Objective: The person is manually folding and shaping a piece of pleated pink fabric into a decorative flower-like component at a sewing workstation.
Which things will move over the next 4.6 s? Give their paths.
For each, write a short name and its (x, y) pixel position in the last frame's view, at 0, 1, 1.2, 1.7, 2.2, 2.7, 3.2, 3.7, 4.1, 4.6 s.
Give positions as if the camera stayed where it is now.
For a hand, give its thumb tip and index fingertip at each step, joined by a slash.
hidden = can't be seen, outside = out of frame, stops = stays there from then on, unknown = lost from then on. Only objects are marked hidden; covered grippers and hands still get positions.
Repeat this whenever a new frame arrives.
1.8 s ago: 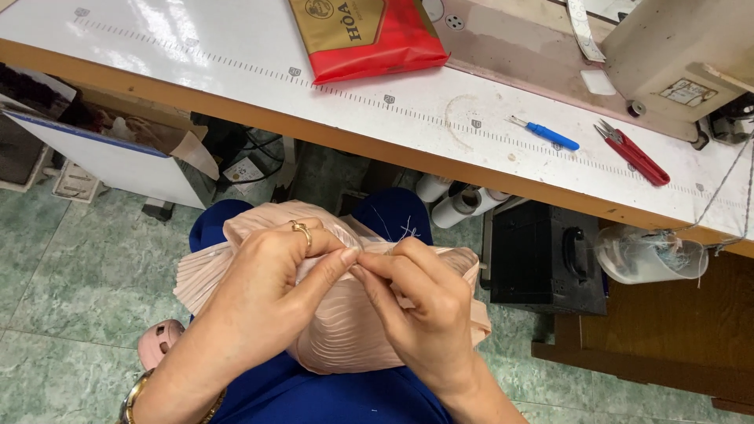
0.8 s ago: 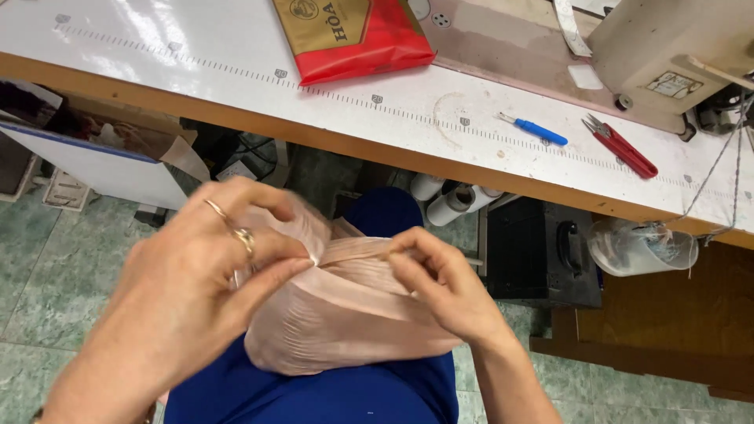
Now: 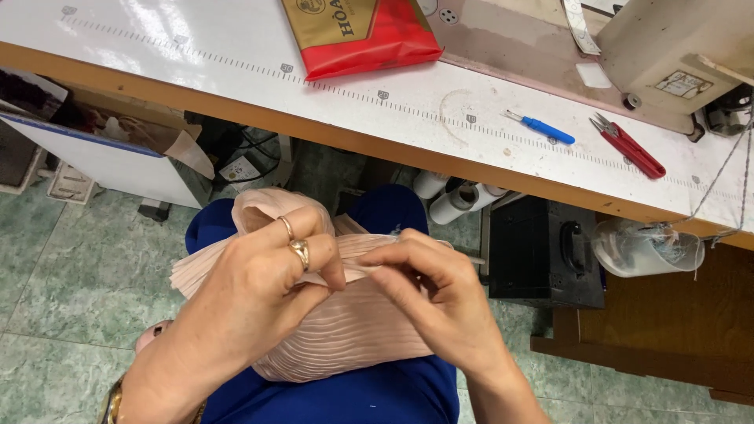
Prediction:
tuft of light blue thread: (397, 230) hidden hidden (415, 233) (404, 240) (409, 234) (428, 225) (421, 228) (415, 231) (408, 234)
left hand: (331, 269)/(330, 286) (350, 285)/(348, 273) (312, 261)/(308, 252) (341, 260)/(334, 288) (351, 255)/(319, 293) (352, 251)/(331, 289) (353, 256)/(332, 287) (320, 248)/(311, 275) (344, 265)/(332, 281) (340, 278)/(342, 291)
right hand: (372, 270)/(361, 267) (379, 259)/(381, 271) (412, 253)/(410, 257) (385, 273)/(389, 281) (363, 272)/(362, 274) (361, 276)/(363, 267) (407, 256)/(404, 265) (405, 266)/(413, 280) (394, 290)/(413, 303) (385, 273)/(370, 272)

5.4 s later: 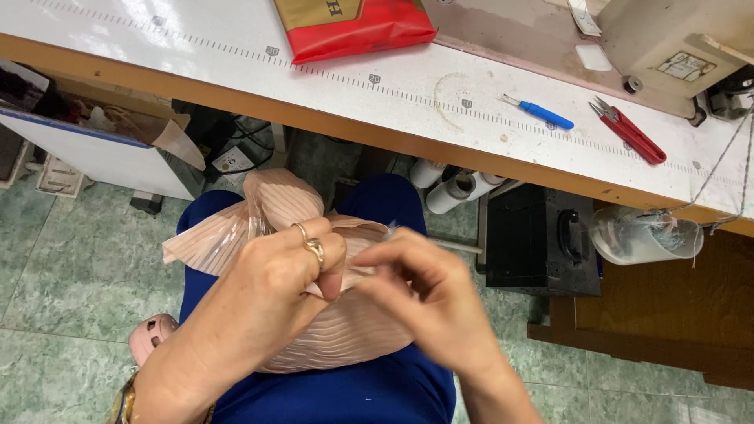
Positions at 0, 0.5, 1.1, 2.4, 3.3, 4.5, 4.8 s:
pleated pink fabric: (336, 312) (337, 306) (344, 301) (318, 297) (371, 298) (372, 298) (366, 293)
tuft of light blue thread: (394, 227) (416, 216) (413, 233) hidden hidden hidden hidden
left hand: (316, 276)/(319, 292) (297, 273)/(308, 292) (367, 292)/(368, 267) (357, 278)/(365, 300) (362, 263)/(360, 280) (381, 279)/(378, 303) (387, 303)/(389, 314)
right hand: (359, 277)/(358, 272) (416, 237)/(409, 247) (390, 280)/(390, 283) (366, 291)/(346, 266) (479, 287)/(465, 270) (449, 259)/(443, 269) (428, 289)/(427, 297)

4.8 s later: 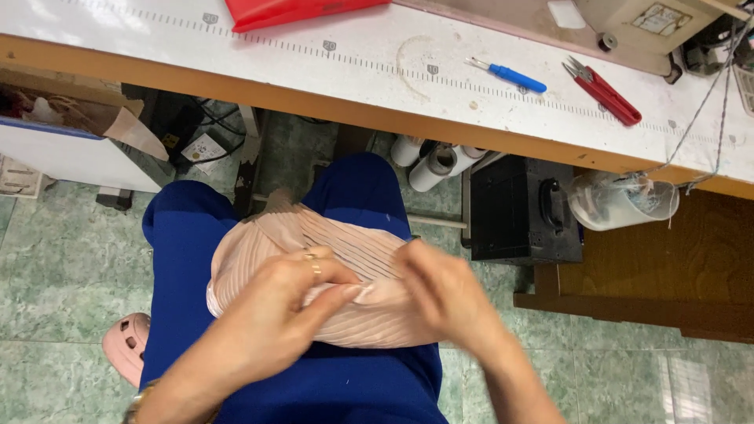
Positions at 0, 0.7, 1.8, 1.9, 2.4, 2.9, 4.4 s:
pleated pink fabric: (336, 278) (331, 277) (339, 279) (340, 280) (358, 286) (353, 286) (368, 289)
tuft of light blue thread: hidden hidden (413, 230) (429, 222) hidden hidden hidden
left hand: (355, 287)/(360, 298) (367, 294)/(372, 291) (332, 285)/(335, 300) (352, 286)/(343, 290) (350, 274)/(344, 277) (360, 283)/(360, 303) (362, 285)/(355, 308)
right hand: (401, 269)/(401, 277) (374, 308)/(370, 297) (387, 267)/(390, 275) (411, 254)/(413, 261) (422, 257)/(421, 266) (399, 278)/(402, 287) (422, 249)/(424, 261)

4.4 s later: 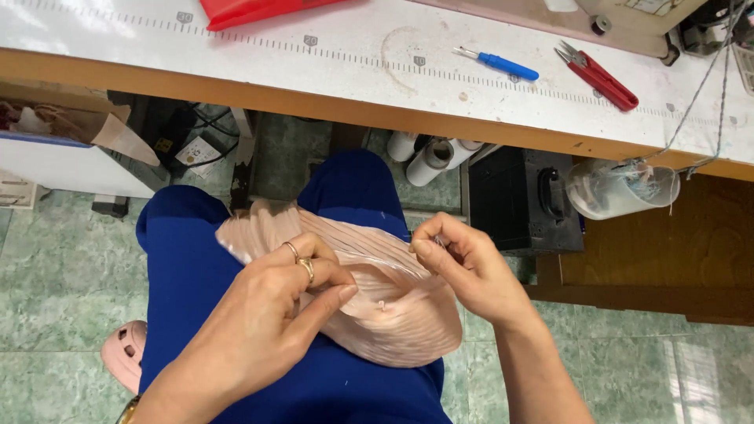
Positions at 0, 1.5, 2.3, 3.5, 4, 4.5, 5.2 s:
tuft of light blue thread: hidden hidden (419, 232) (436, 212) (401, 230) (415, 228) (435, 223)
left hand: (353, 286)/(347, 309) (384, 287)/(381, 294) (346, 273)/(346, 295) (365, 272)/(377, 259) (375, 279)/(387, 266) (368, 257)/(371, 278) (376, 259)/(381, 283)
right hand: (415, 245)/(417, 257) (389, 310)/(392, 305) (386, 273)/(375, 264) (411, 258)/(405, 262) (407, 255)/(408, 261) (411, 269)/(410, 277) (396, 260)/(392, 260)

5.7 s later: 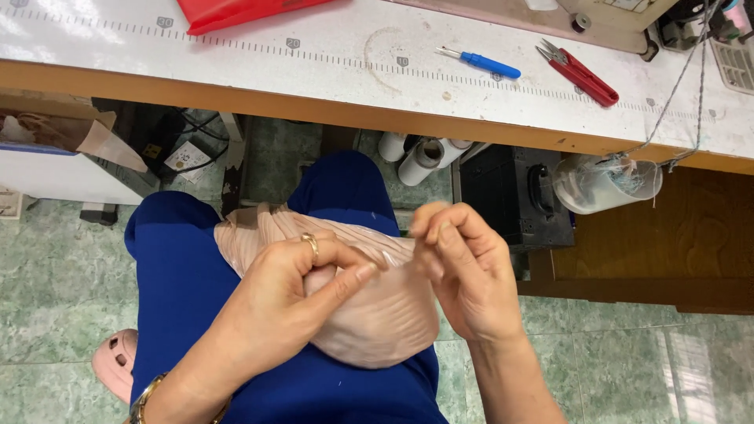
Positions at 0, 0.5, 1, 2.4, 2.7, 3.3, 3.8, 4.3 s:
pleated pink fabric: (357, 294) (354, 298) (352, 297) (311, 292) (296, 300) (279, 295) (246, 322) (403, 311)
tuft of light blue thread: (409, 223) (400, 225) (415, 227) (394, 195) (363, 209) hidden hidden hidden
left hand: (369, 269)/(380, 277) (371, 268)/(378, 283) (363, 276)/(368, 275) (307, 247)/(300, 277) (317, 248)/(293, 286) (317, 254)/(318, 230) (268, 251)/(277, 232) (238, 247)/(238, 239)
right hand: (439, 231)/(430, 245) (382, 286)/(366, 247) (391, 268)/(392, 270) (370, 241)/(365, 246) (328, 271)/(322, 258) (380, 209)/(376, 216) (312, 234)/(306, 222) (608, 354)/(600, 331)

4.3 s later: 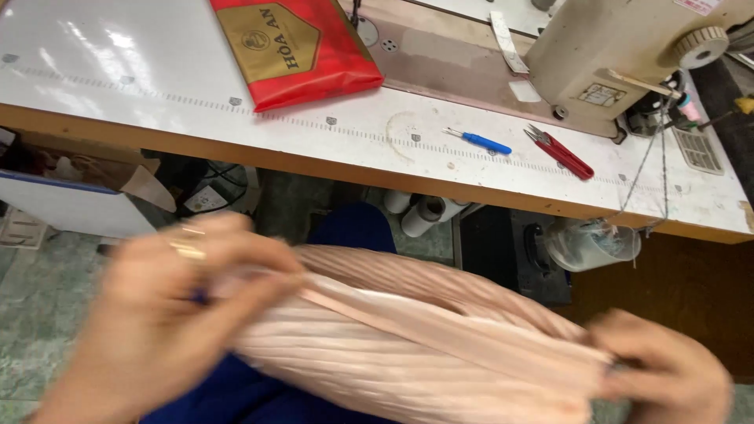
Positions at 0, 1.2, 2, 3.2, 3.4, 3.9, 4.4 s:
pleated pink fabric: (412, 344) (356, 311) (370, 311) (381, 309) (378, 306) (371, 303) (368, 303)
left hand: (294, 279)/(294, 272) (383, 287)/(393, 304) (389, 302)/(390, 311) (396, 301)/(392, 307) (403, 307)/(395, 311) (371, 313)/(380, 318) (392, 316)/(374, 330)
right hand: (592, 397)/(584, 375) (393, 300)/(390, 288) (437, 284)/(436, 293) (419, 313)/(414, 308) (415, 310)/(419, 318) (408, 311)/(401, 304) (414, 306)/(419, 311)

